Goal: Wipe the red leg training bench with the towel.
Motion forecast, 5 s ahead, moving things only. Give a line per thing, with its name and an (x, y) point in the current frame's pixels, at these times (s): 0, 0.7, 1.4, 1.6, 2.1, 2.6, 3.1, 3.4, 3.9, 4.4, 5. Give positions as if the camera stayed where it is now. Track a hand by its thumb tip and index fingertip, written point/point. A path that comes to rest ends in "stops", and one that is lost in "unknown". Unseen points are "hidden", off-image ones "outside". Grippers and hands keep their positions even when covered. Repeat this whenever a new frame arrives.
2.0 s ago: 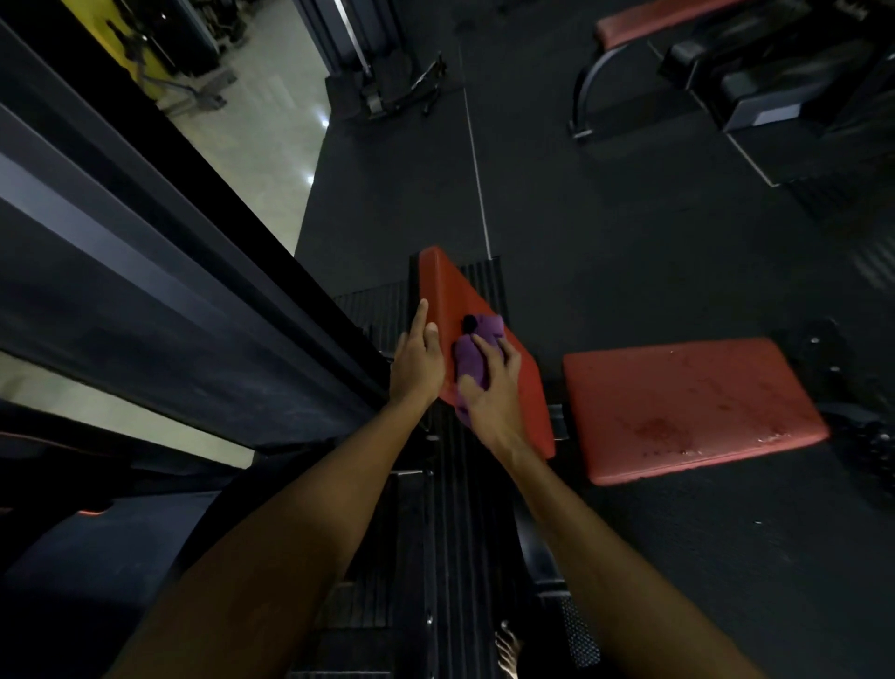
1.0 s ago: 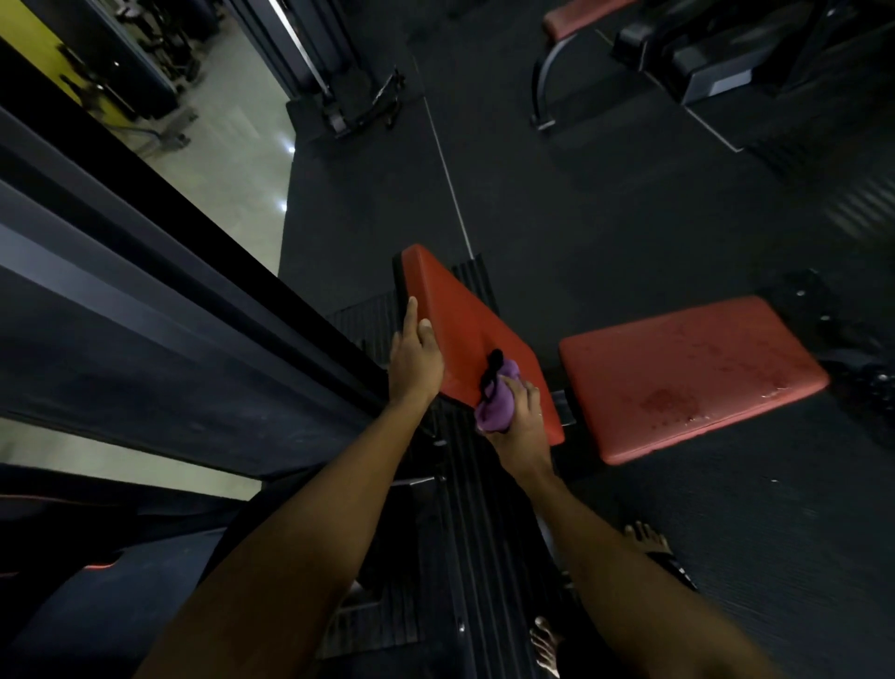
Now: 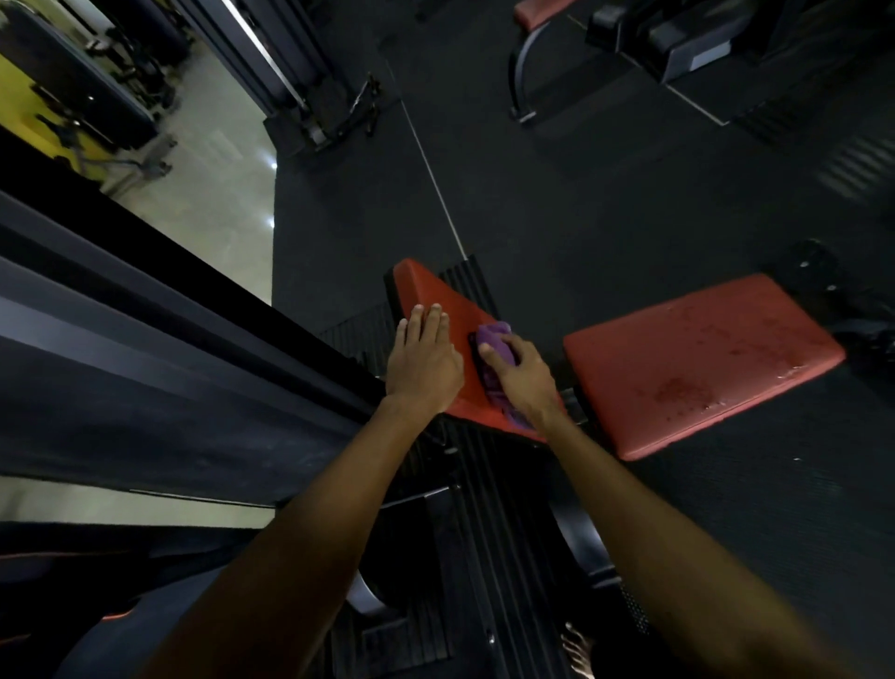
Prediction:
purple towel: (496, 358) (491, 337) (502, 326) (474, 289) (493, 315) (523, 323) (535, 353) (515, 360) (521, 369) (568, 410) (571, 409)
left hand: (452, 343)/(439, 308) (464, 314)/(447, 285) (468, 300)/(450, 270) (469, 299)/(453, 268) (469, 297)/(450, 265) (470, 305)/(455, 279) (489, 339)/(475, 305) (493, 343)/(481, 313) (514, 376)/(496, 341) (513, 381)/(501, 349) (514, 375)/(503, 346)
right hand: (486, 353)/(491, 347) (484, 347)/(489, 331) (499, 326)/(498, 317) (468, 286)/(464, 280) (467, 294)/(469, 308) (510, 317)/(506, 325) (526, 358)/(533, 351) (514, 376)/(516, 360) (513, 386)/(518, 367) (536, 399)/(567, 421) (549, 394)/(557, 403)

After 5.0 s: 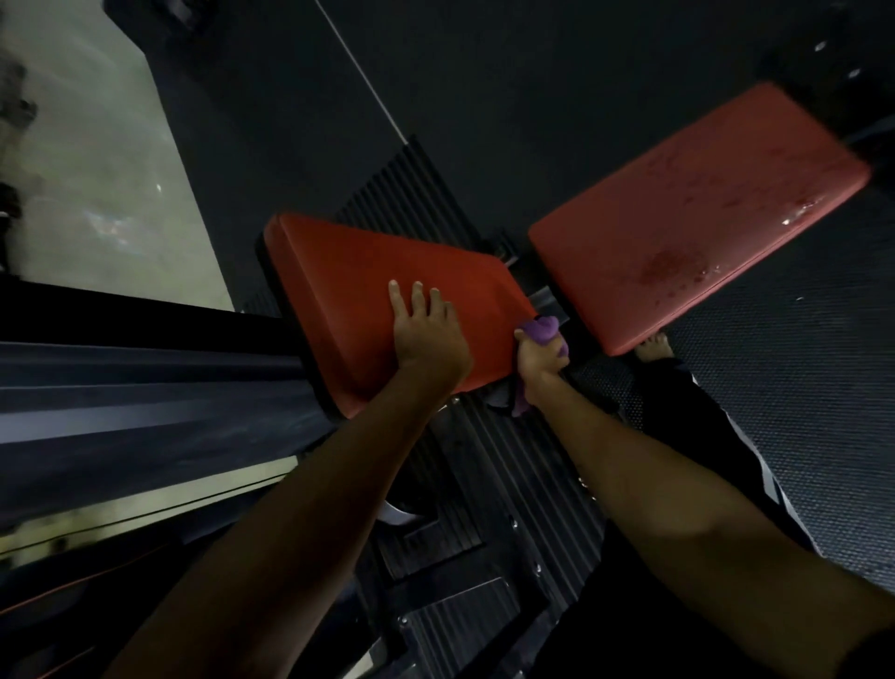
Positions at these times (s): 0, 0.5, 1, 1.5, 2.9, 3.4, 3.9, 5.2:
purple towel: (541, 337) (529, 298) (500, 290) (500, 268) (505, 254) (509, 266) (525, 292) (558, 302)
left hand: (460, 328)/(443, 291) (454, 294)/(437, 261) (440, 261)/(416, 230) (445, 253)/(417, 226) (472, 256)/(448, 234) (475, 258)/(452, 237) (487, 269)/(473, 246) (497, 271)/(483, 252)
right hand: (512, 328)/(525, 330) (509, 283)/(525, 307) (482, 285)/(502, 289) (486, 270)/(499, 279) (479, 261)/(496, 265) (492, 275)/(509, 274) (502, 298)/(525, 300) (552, 325)/(569, 299)

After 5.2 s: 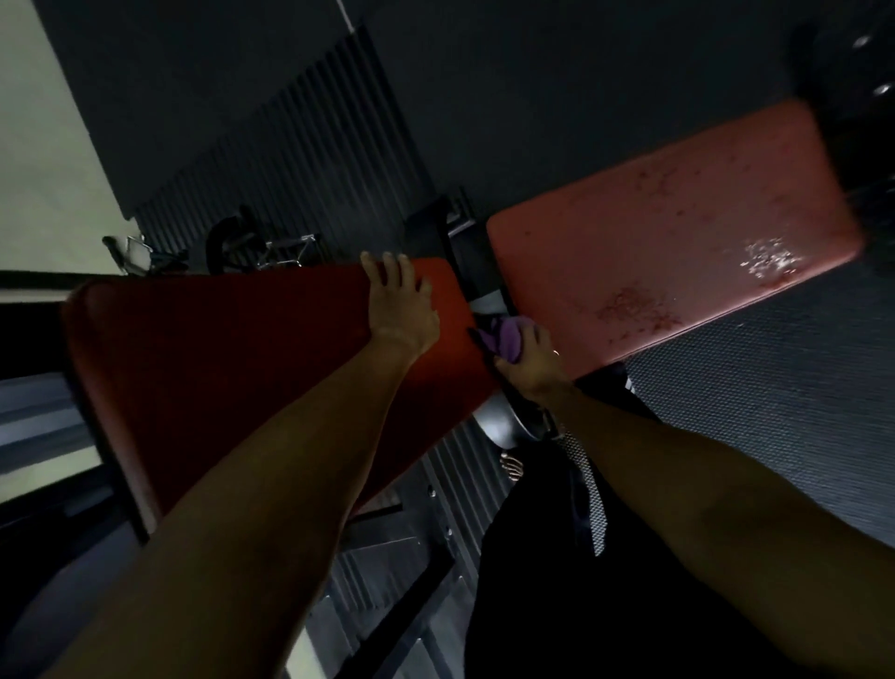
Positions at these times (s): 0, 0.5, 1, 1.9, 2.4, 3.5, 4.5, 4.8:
purple towel: (506, 337) (592, 333) (568, 328) (644, 319) (608, 322) (531, 301) (550, 255) (523, 236)
left hand: (440, 309)/(425, 273) (564, 388)/(543, 367) (550, 387)/(532, 375) (556, 365)/(529, 358) (557, 361)/(527, 357) (552, 337)/(525, 343) (550, 335)/(518, 337) (539, 296)/(508, 299)
right hand: (495, 368)/(519, 332) (579, 379)/(581, 328) (560, 380)/(536, 340) (674, 347)/(625, 333) (636, 346)/(596, 332) (544, 331)/(522, 322) (576, 277)/(538, 264) (539, 273)/(506, 252)

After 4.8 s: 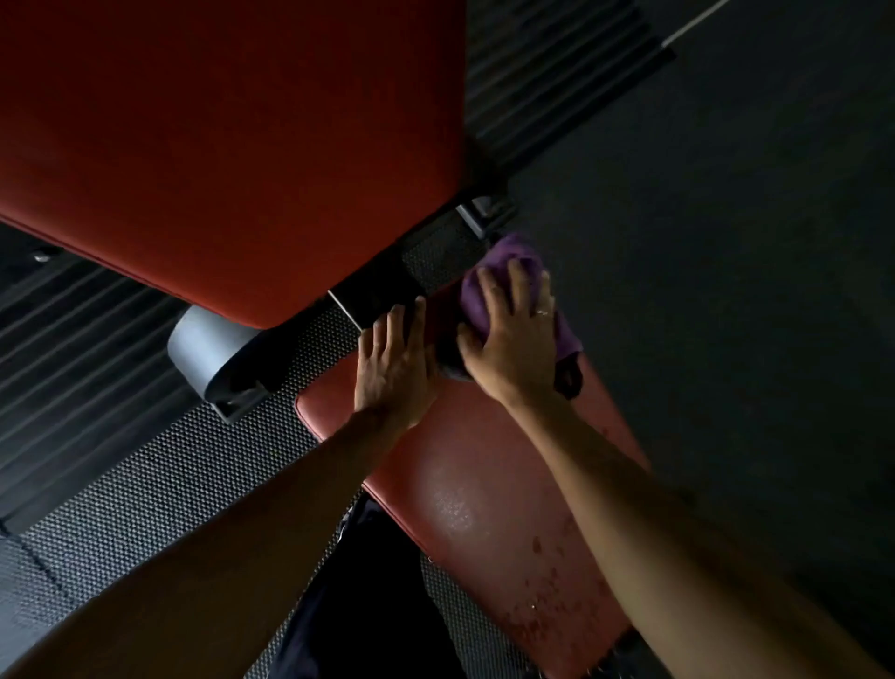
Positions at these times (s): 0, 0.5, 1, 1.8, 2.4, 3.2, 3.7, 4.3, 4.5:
purple towel: (512, 305) (530, 312) (586, 395) (557, 390) (499, 450) (529, 558) (495, 566) (560, 600) (556, 576)
left hand: (430, 349)/(413, 305) (475, 321)/(459, 270) (475, 325)/(458, 274) (471, 328)/(465, 284) (437, 392)/(458, 353) (450, 433)/(477, 393) (459, 449)/(498, 423) (500, 481)/(538, 457) (499, 483)/(536, 458)
right hand: (465, 341)/(482, 285) (498, 307)/(532, 256) (555, 363)/(592, 341) (501, 382)/(545, 359) (442, 459)/(476, 430) (471, 580)/(520, 542) (455, 592)/(494, 550) (511, 607)/(565, 594) (522, 542)/(564, 545)

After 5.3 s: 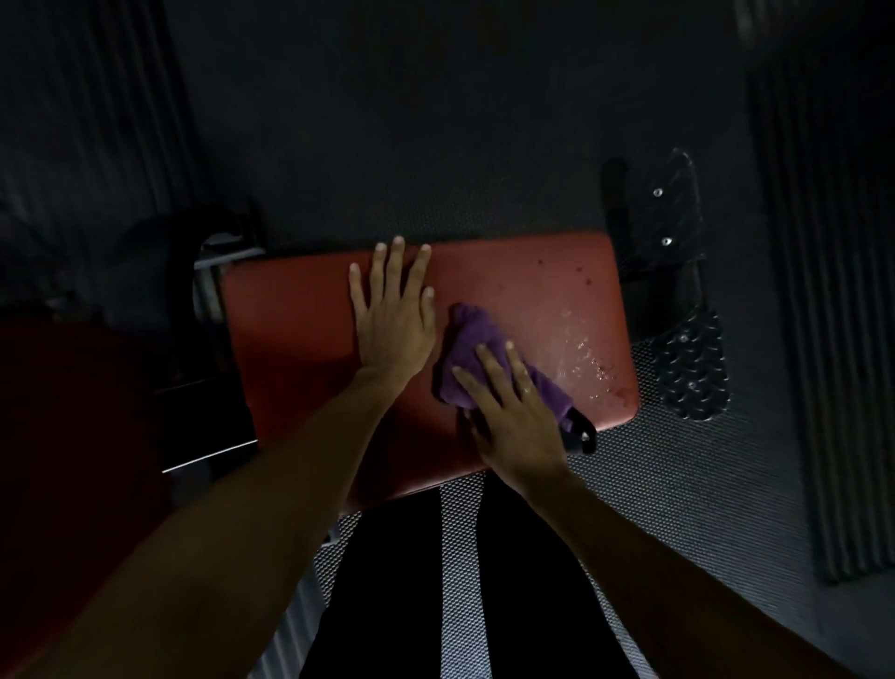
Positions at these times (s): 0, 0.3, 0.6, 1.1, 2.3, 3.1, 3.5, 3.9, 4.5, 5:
purple towel: (494, 368) (507, 277) (511, 293) (513, 278) (609, 300) (630, 294) (645, 371) (604, 400) (539, 452) (562, 441)
left hand: (423, 290)/(416, 250) (423, 290)/(417, 249) (422, 288)/(417, 248) (435, 273)/(423, 241) (495, 285)/(490, 242) (541, 332)/(548, 288) (546, 341)/(558, 299) (546, 363)/(572, 332) (542, 363)/(571, 333) (541, 371)/(568, 336)
right hand: (468, 408)/(461, 364) (475, 290)/(492, 246) (505, 338)/(507, 285) (501, 234)/(515, 225) (598, 304)/(617, 273) (581, 311)/(606, 281) (633, 359)/(660, 352) (553, 408)/(603, 393) (513, 423)/(559, 451) (516, 423)/(573, 429)

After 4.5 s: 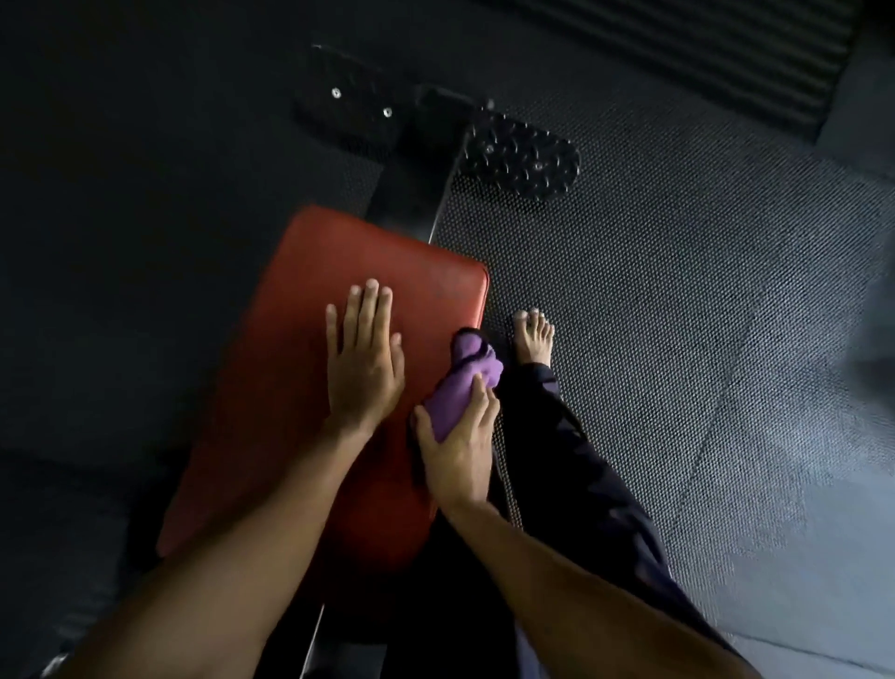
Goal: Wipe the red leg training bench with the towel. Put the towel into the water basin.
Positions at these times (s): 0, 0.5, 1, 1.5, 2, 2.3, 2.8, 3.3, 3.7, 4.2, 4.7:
purple towel: (461, 385) (465, 358) (579, 395) outside outside outside outside outside outside outside outside
left hand: (388, 334)/(376, 292) (393, 341)/(378, 296) (487, 372)/(473, 343) outside outside outside outside outside outside outside outside
right hand: (419, 395)/(476, 364) (421, 392)/(463, 341) (563, 443)/(590, 374) outside outside outside outside outside outside outside outside

